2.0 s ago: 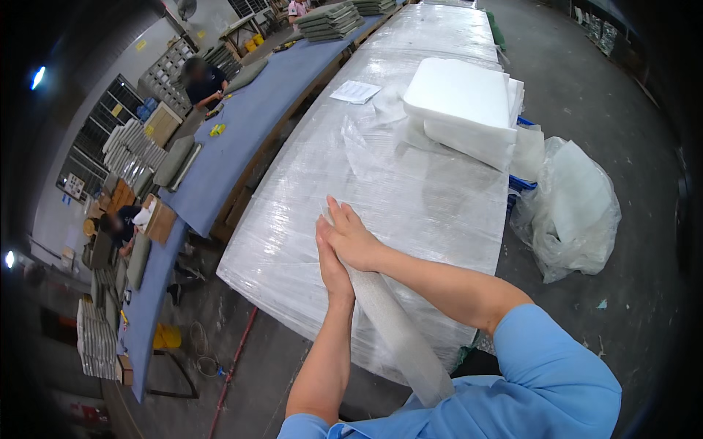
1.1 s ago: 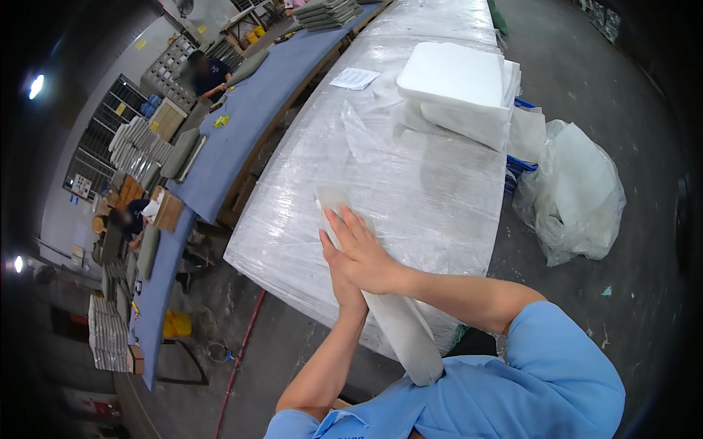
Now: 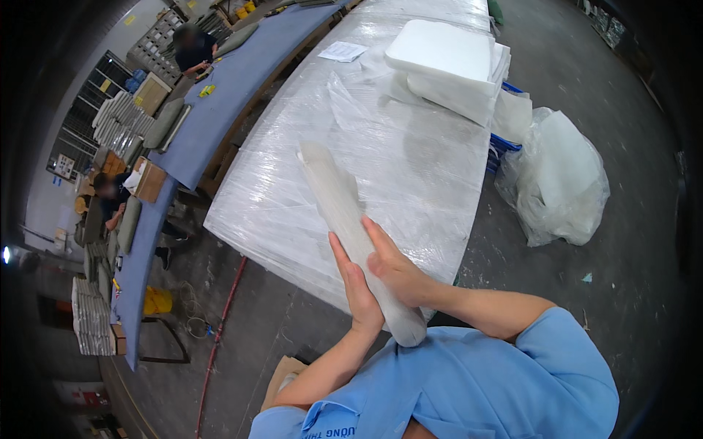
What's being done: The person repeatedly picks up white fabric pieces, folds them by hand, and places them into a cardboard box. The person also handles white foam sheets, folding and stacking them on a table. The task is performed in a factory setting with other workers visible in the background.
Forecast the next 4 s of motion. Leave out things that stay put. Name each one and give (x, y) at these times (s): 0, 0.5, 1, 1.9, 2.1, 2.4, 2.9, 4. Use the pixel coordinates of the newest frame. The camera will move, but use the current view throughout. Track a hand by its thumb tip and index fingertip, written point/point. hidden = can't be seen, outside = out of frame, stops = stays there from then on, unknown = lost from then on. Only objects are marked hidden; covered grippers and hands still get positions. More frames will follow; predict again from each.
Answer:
light grey fabric-covered cushion: (354, 236) (375, 240) (358, 238) (377, 229) (405, 222) (416, 249) (406, 314) (407, 332)
left hand: (349, 264)/(332, 236) (374, 271)/(350, 241) (362, 292)/(350, 258) (382, 273)/(387, 271) (381, 269)/(395, 275) (364, 298)/(374, 301) (329, 347)/(324, 338) (371, 275)/(368, 266)
right hand: (366, 259)/(367, 221) (403, 246)/(391, 217) (374, 313)/(381, 245) (405, 280)/(418, 217) (434, 224)/(439, 184) (471, 233)/(458, 213) (474, 277)/(462, 287) (413, 264)/(411, 256)

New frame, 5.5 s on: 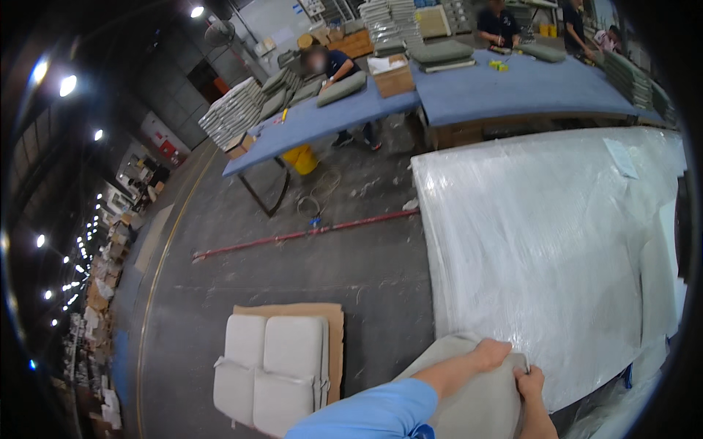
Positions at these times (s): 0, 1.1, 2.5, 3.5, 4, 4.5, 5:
light grey fabric-covered cushion: (472, 397) (469, 399) (455, 416) (456, 410) stops
left hand: (502, 354)/(502, 351) (496, 350)/(488, 342) (481, 336)/(470, 339) (489, 327)/(476, 330) (485, 331)/(472, 335) (487, 329)/(474, 332) (476, 328)/(463, 329)

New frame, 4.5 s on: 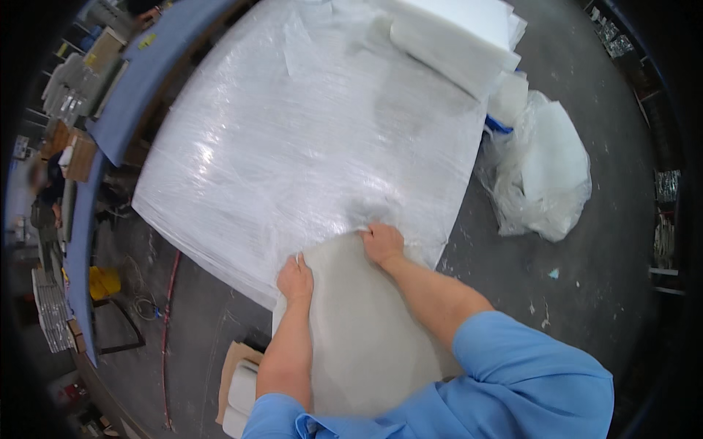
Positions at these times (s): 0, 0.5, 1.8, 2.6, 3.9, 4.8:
light grey fabric-covered cushion: (360, 327) (357, 333) (356, 318) (446, 408) (368, 353) (376, 372)
left hand: (301, 256)/(298, 267) (292, 267)/(286, 278) (282, 341)/(293, 328) (387, 436)/outside (318, 402)/(296, 396) (335, 424)/(308, 422)
right hand: (361, 234)/(369, 239) (359, 232)/(368, 238) (570, 224)/(439, 255) outside (330, 431)/(300, 409) (299, 413)/(325, 401)

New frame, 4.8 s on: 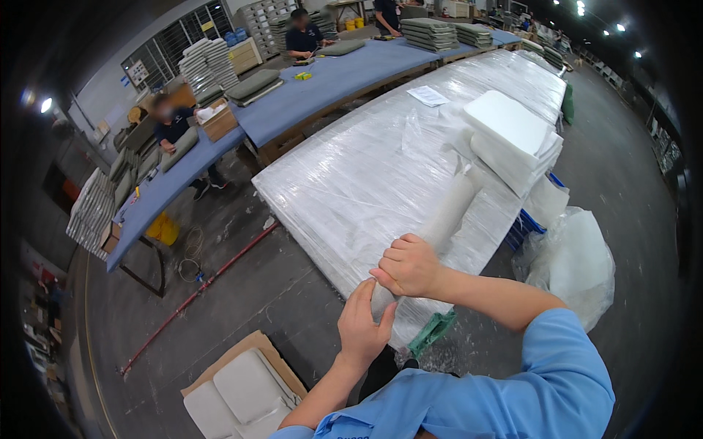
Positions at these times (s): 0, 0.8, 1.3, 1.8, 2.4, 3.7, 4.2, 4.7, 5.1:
light grey fabric-covered cushion: (434, 236) (442, 220) (430, 222) (425, 203) (447, 220) (448, 238) (447, 236) (438, 244) (439, 241)
left hand: (388, 299)/(375, 283) (390, 282)/(384, 267) (382, 282)/(377, 272) (388, 271)/(373, 252) (414, 280)/(406, 269) (441, 207)/(437, 204) (445, 176)/(446, 178) (440, 172)/(440, 168) (450, 153)/(449, 157)
right hand: (375, 272)/(392, 273) (398, 275)/(394, 260) (382, 258)/(398, 259) (405, 251)/(392, 226) (414, 260)/(430, 252) (458, 204)/(464, 201) (476, 184)/(468, 185) (452, 177)/(461, 176) (464, 162)/(472, 165)

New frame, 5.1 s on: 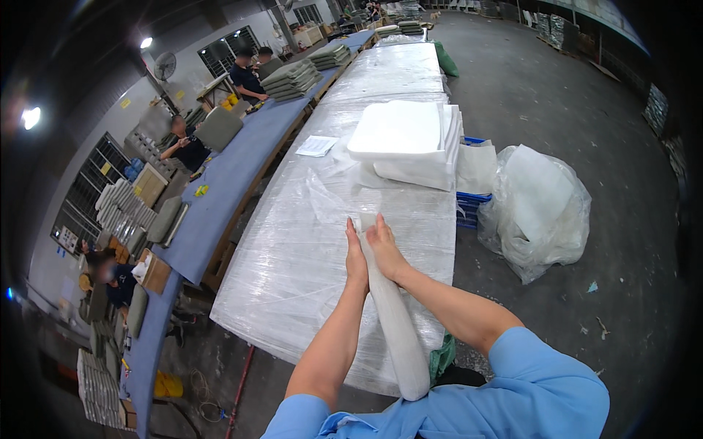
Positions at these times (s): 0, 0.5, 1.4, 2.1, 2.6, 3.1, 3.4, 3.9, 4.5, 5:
light grey fabric-covered cushion: (390, 307) (406, 301) (398, 312) (406, 305) (394, 313) (389, 305) (395, 307) (391, 309) (400, 314) (398, 312)
left hand: (351, 225)/(357, 220) (367, 218)/(362, 211) (375, 272)/(370, 259) (380, 278)/(380, 262) (374, 288)/(372, 273) (386, 312)/(377, 289) (392, 332)/(382, 306) (390, 353)/(382, 324) (384, 353)/(385, 325) (394, 354)/(387, 324)
right hand: (369, 225)/(382, 214) (367, 219)/(376, 202) (384, 261)/(392, 236) (412, 267)/(406, 253) (394, 291)/(392, 265) (385, 326)/(393, 284) (407, 329)/(413, 298) (412, 354)/(413, 312) (442, 346)/(419, 315) (407, 385)/(416, 326)

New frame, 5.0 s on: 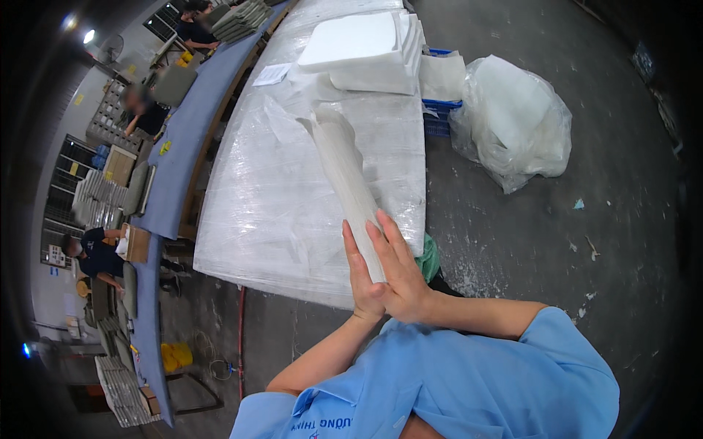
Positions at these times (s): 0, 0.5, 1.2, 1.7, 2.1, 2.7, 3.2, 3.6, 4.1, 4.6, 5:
light grey fabric-covered cushion: (356, 203) (352, 202) (354, 205) (354, 201) (351, 206) (351, 194) (354, 198) (358, 196) (362, 196) (360, 199) (382, 198)
left hand: (360, 255)/(349, 222) (347, 233)/(339, 206) (322, 179)/(320, 166) (299, 131)/(322, 134) (298, 135)/(312, 132) (307, 122)/(311, 110) (311, 137)/(316, 125) (316, 128)/(316, 119) (310, 129)/(314, 129) (307, 127)/(317, 130) (353, 207)/(347, 208)
right hand: (376, 288)/(379, 218) (364, 233)/(371, 194) (337, 170)/(349, 148) (327, 119)/(337, 118) (306, 128)/(321, 111) (319, 107)/(326, 108) (318, 117)/(323, 117) (322, 123)/(325, 120) (326, 118)/(328, 116) (316, 112)/(318, 112) (368, 94)/(367, 101)

